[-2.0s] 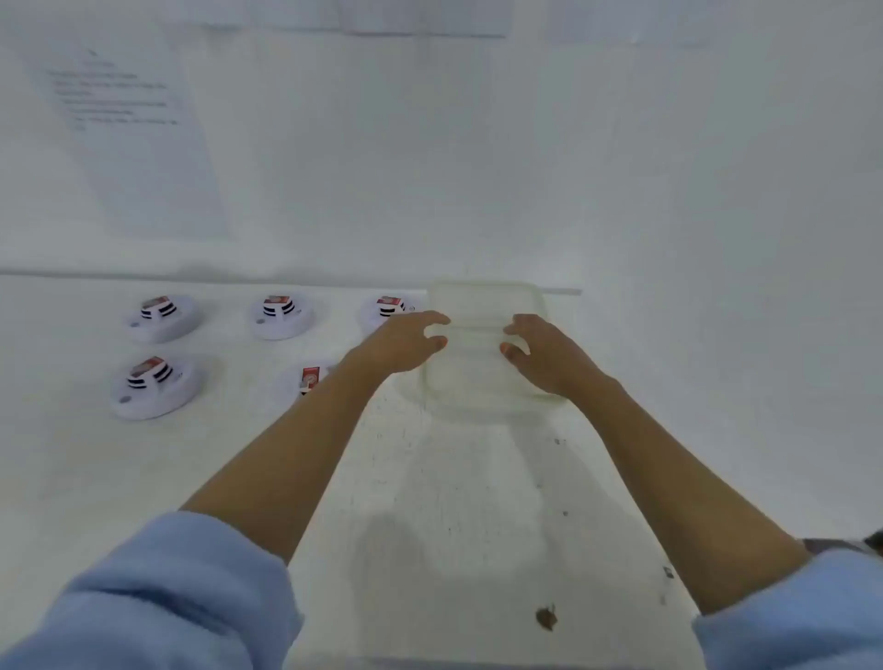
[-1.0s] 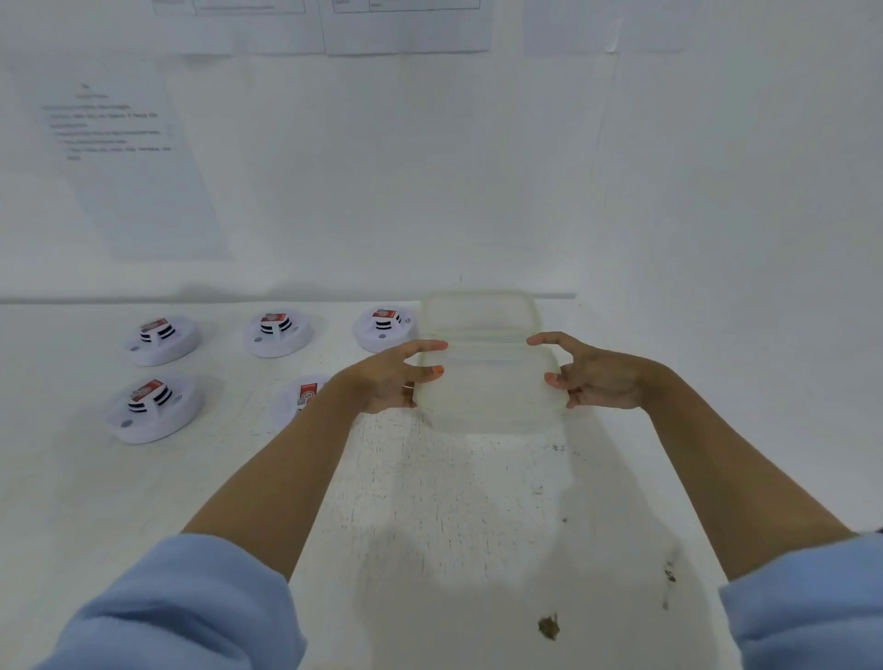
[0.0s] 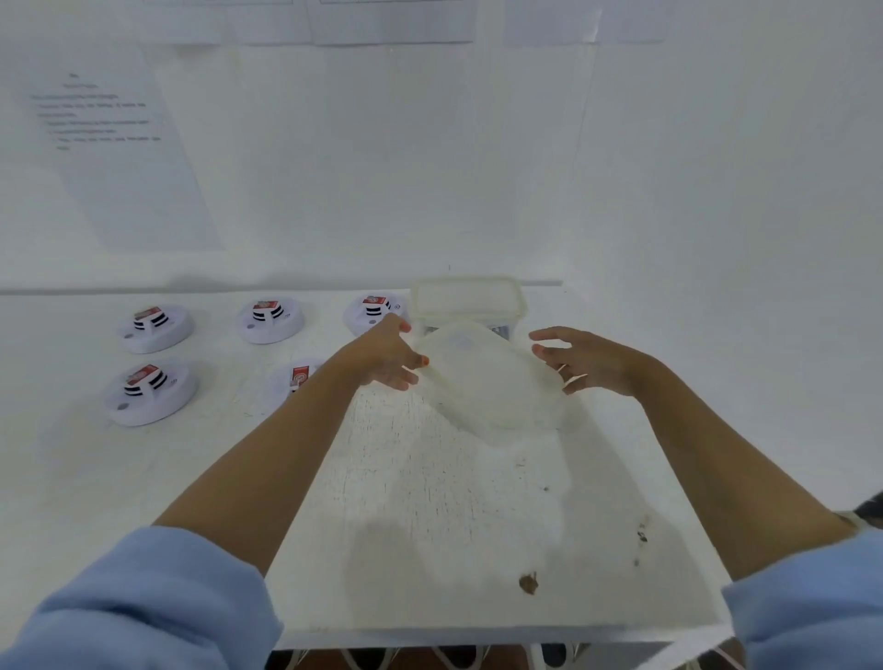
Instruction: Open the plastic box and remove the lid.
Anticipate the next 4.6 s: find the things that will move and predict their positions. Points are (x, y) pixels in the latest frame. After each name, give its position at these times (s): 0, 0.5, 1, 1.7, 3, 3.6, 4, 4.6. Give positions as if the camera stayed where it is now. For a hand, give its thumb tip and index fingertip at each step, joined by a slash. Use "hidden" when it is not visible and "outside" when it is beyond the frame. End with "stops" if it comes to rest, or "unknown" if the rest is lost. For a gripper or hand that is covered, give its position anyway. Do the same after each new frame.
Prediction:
large clear plastic box: (488, 398) (475, 414) (480, 414) (480, 413) (474, 378) (467, 382) stops
large green-rimmed lid: (488, 373) (472, 384) (479, 385) (479, 386) (472, 359) (470, 354) (475, 428) (465, 461)
left hand: (428, 363)/(411, 332) (442, 387)/(441, 385) (448, 385)/(430, 363) (446, 375)/(438, 353) (418, 364)/(415, 332) (386, 366)/(392, 337) (378, 449)/(385, 436) (366, 424)/(407, 419)
right hand: (531, 352)/(526, 342) (508, 369)/(499, 340) (509, 376)/(499, 342) (509, 389)/(496, 368) (523, 344)/(529, 324) (552, 375)/(542, 356) (560, 455)/(551, 439) (589, 440)/(554, 408)

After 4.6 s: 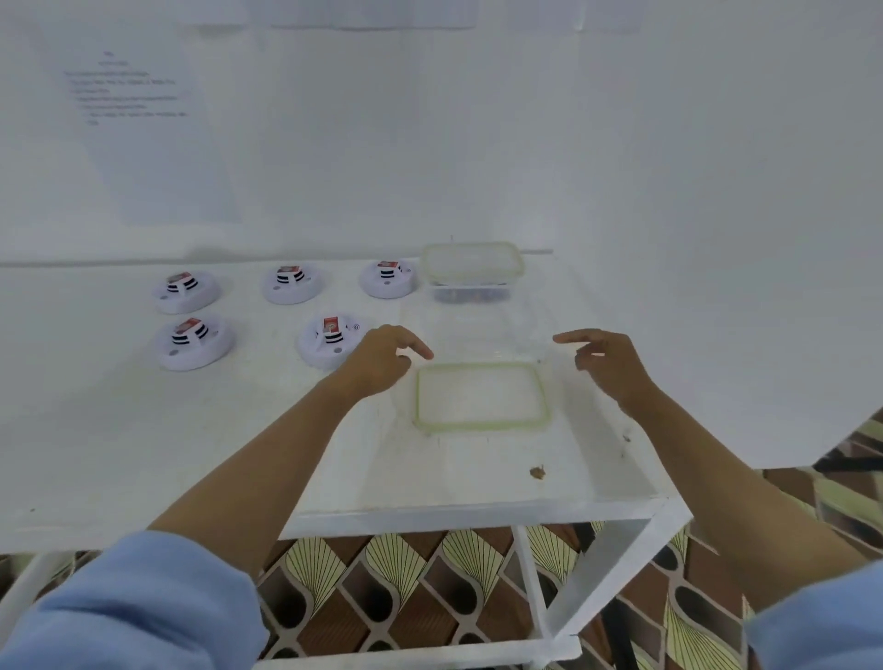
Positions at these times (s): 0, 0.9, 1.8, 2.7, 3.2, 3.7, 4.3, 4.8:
small green-rimmed lid: (472, 264) (473, 262) (475, 259) (481, 261) (482, 259) (481, 259) (471, 256) (472, 223)
left hand: (394, 359)/(429, 355) (437, 262)/(435, 254) (443, 259)/(439, 255) (454, 264)/(428, 246) (453, 263)/(438, 238) (452, 248)/(434, 223) (447, 265)/(428, 238) (412, 233)/(411, 203)
right hand: (582, 368)/(554, 341) (507, 259)/(498, 242) (504, 256)/(498, 232) (499, 247)/(489, 235) (499, 250)/(486, 238) (504, 245)/(503, 228) (505, 242)/(508, 230) (521, 221)/(517, 201)

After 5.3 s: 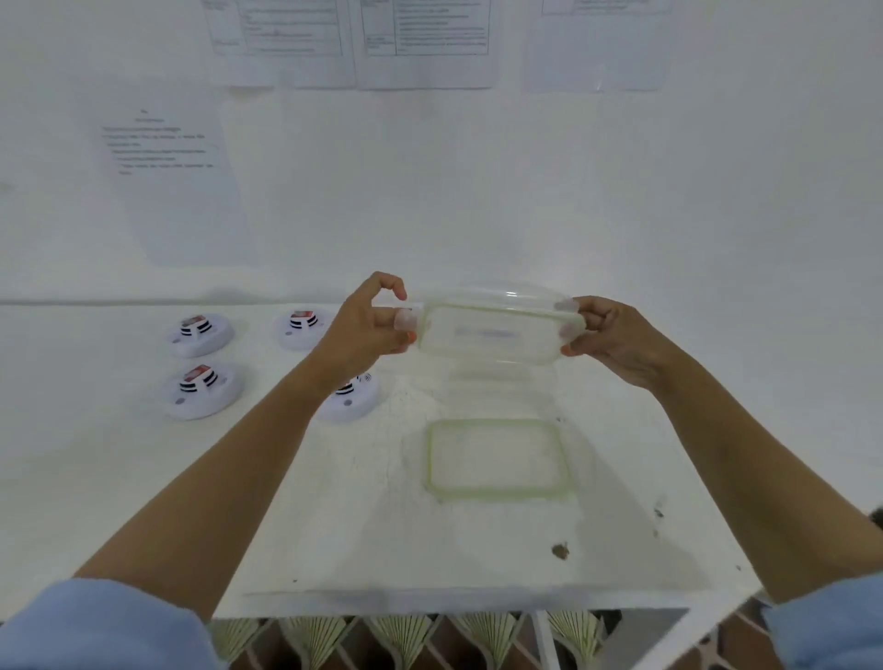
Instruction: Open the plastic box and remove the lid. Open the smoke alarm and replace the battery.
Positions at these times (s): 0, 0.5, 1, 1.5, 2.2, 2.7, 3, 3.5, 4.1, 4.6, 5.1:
small green-rimmed lid: (494, 327) (496, 441) (496, 451) (495, 441) (499, 425) stops
white round smoke alarm: (350, 395) (350, 395) (350, 395) (350, 395) (350, 395) (350, 395) (349, 387) (352, 374) (434, 281) (467, 304) (460, 312)
white mounting plate: hidden hidden hidden hidden hidden hidden hidden hidden (440, 270) (468, 300) (461, 308)
left hand: (410, 338)/(402, 307) (399, 440)/(430, 433) (441, 459)/(435, 404) (442, 453)/(444, 387) (418, 369)/(406, 337) (327, 407)/(326, 346) (331, 432)/(336, 355) (338, 409)/(342, 347) (456, 323)/(440, 278) (472, 350)/(449, 274) (469, 352)/(449, 283)
right hand: (566, 357)/(557, 312) (591, 465)/(544, 440) (558, 437)/(537, 427) (536, 456)/(532, 422) (522, 365)/(522, 322) (350, 409)/(365, 348) (346, 424)/(363, 359) (350, 407)/(363, 345) (455, 282)/(442, 288) (478, 316)/(482, 286) (470, 325)/(477, 289)

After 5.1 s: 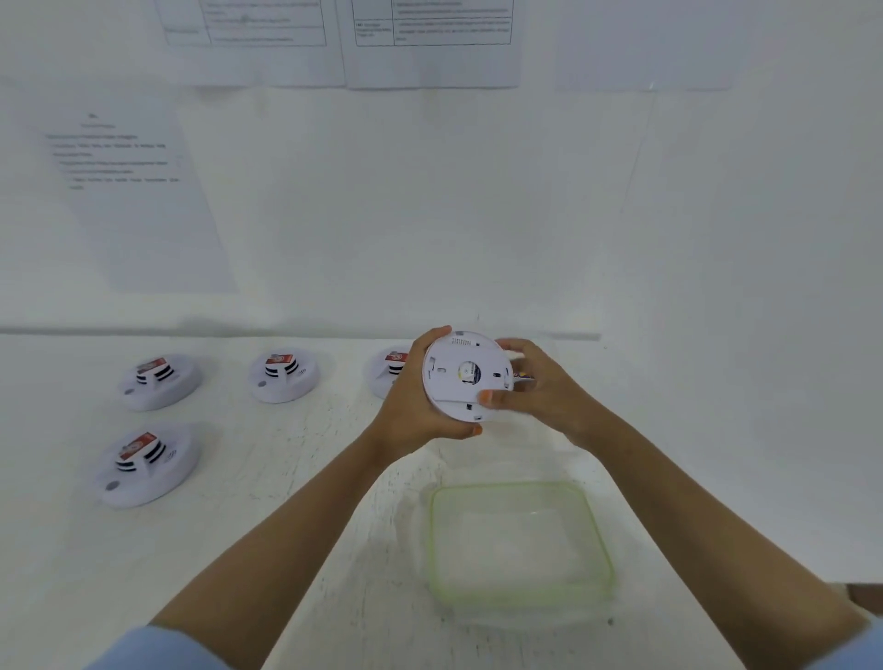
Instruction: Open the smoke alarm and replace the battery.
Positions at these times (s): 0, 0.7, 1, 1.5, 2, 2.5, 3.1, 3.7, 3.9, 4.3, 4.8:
white round smoke alarm: (468, 376) (460, 368) (458, 368) (444, 361) (414, 426) (402, 485) (404, 404) (412, 369) (412, 362) (421, 365) (407, 355)
white mounting plate: (469, 373) (465, 364) (463, 364) (461, 356) (512, 491) (500, 539) stops
blue AA battery: hidden hidden hidden hidden (430, 427) (420, 482) (423, 408) (427, 370) (428, 364) (437, 367) (464, 359)
black Eveready battery: hidden hidden hidden hidden (443, 434) (435, 491) (435, 411) (439, 375) (439, 371) (451, 371) (430, 359)
left hand: (478, 433)/(455, 339) (470, 424)/(455, 331) (470, 423)/(451, 328) (461, 415)/(443, 321) (426, 497)/(406, 377) (418, 568)/(387, 430) (421, 474)/(394, 358) (424, 428)/(406, 334) (425, 421)/(405, 329) (434, 418)/(411, 332) (423, 411)/(394, 322)
right hand: (479, 399)/(490, 346) (469, 401)/(458, 335) (467, 402)/(456, 338) (469, 399)/(453, 330) (530, 550)/(497, 457) (509, 561)/(494, 497) (417, 430)/(422, 382) (431, 402)/(438, 379) (424, 375)/(437, 365) (428, 386)/(432, 345) (448, 390)/(463, 352)

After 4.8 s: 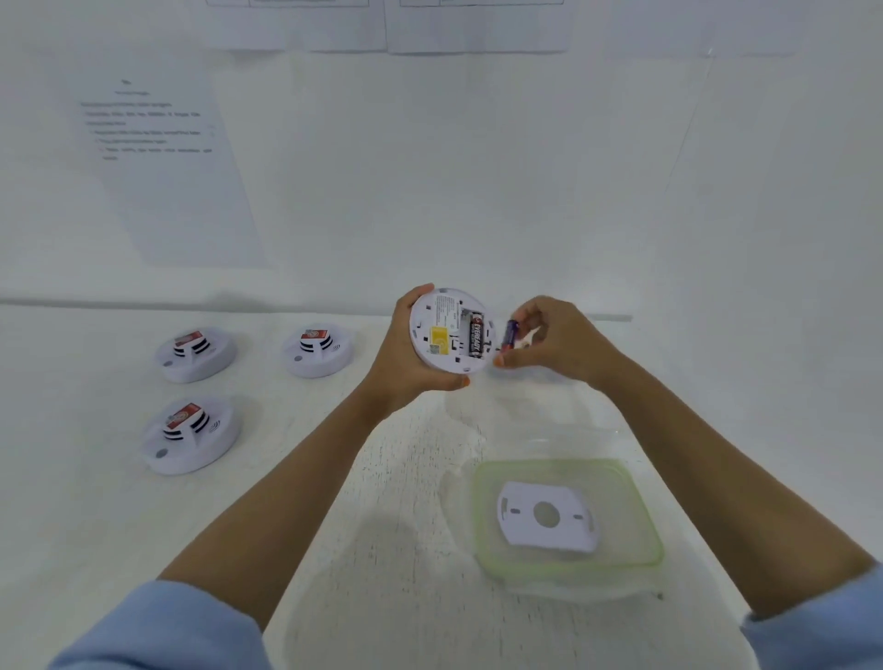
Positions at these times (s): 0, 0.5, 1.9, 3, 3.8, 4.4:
white round smoke alarm: (453, 330) (448, 329) (449, 314) (448, 303) (447, 307) (463, 302)
blue AA battery: (509, 336) (491, 408) stops
black Eveready battery: (476, 334) (473, 335) (508, 410) stops
left hand: (468, 387)/(437, 297) (463, 386)/(433, 293) (466, 366)/(428, 284) (464, 347)/(429, 273) (469, 357)/(433, 275) (479, 356)/(448, 271)
right hand: (493, 366)/(507, 328) (495, 374)/(500, 364) (502, 398)/(512, 398) (485, 341)/(486, 329) (461, 330)/(454, 309) (468, 322)/(472, 267)

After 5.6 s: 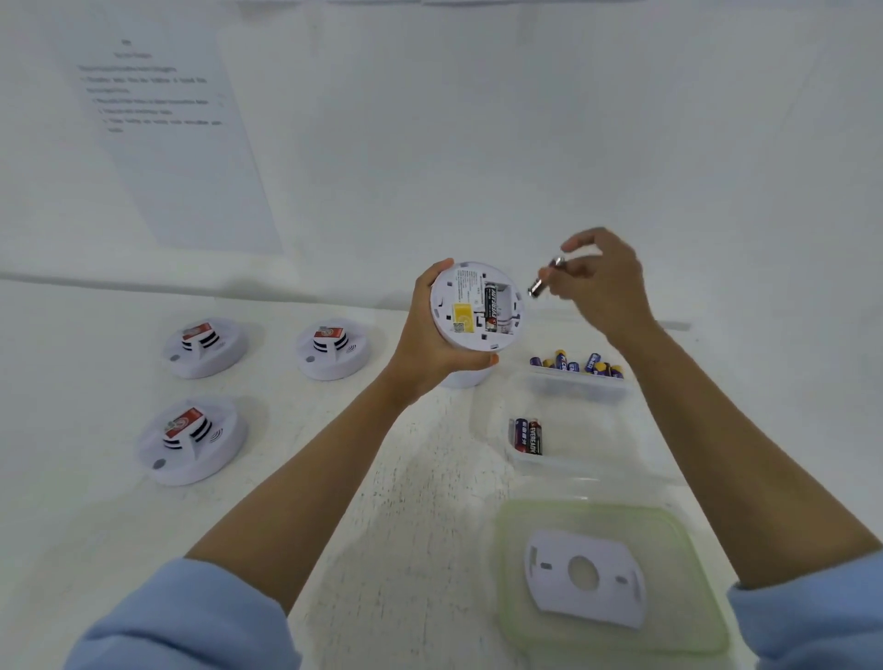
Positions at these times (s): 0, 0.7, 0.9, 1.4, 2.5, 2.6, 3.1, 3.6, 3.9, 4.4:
white round smoke alarm: (476, 305) (476, 343) (482, 363) (493, 415) (485, 407) (486, 403) (497, 364) (507, 367) (506, 363) (506, 360)
white mounting plate: (584, 575) (584, 575) (584, 575) (584, 575) (574, 418) (524, 410) (507, 367) (514, 364) stops
black AA battery: (490, 307) (492, 345) (502, 369) (512, 421) (506, 413) hidden hidden hidden hidden hidden
black AA battery: (546, 276) (509, 349) (517, 370) (528, 424) (524, 428) hidden hidden hidden hidden hidden
left hand: (493, 362)/(456, 272) (492, 416)/(458, 302) (501, 439)/(469, 320) (520, 507)/(469, 363) (505, 496)/(464, 357) (516, 486)/(468, 347) (517, 438)/(486, 314) (530, 439)/(494, 316) (530, 434)/(492, 310) (521, 429)/(491, 317)
right hand: (542, 272)/(561, 254) (512, 332)/(506, 309) (518, 359)/(511, 348) (565, 434)/(566, 413) (561, 459)/(559, 358) (509, 449)/(504, 349) (498, 406)/(492, 344) (505, 400)/(490, 329) (507, 395)/(496, 322) (500, 389)/(495, 320)

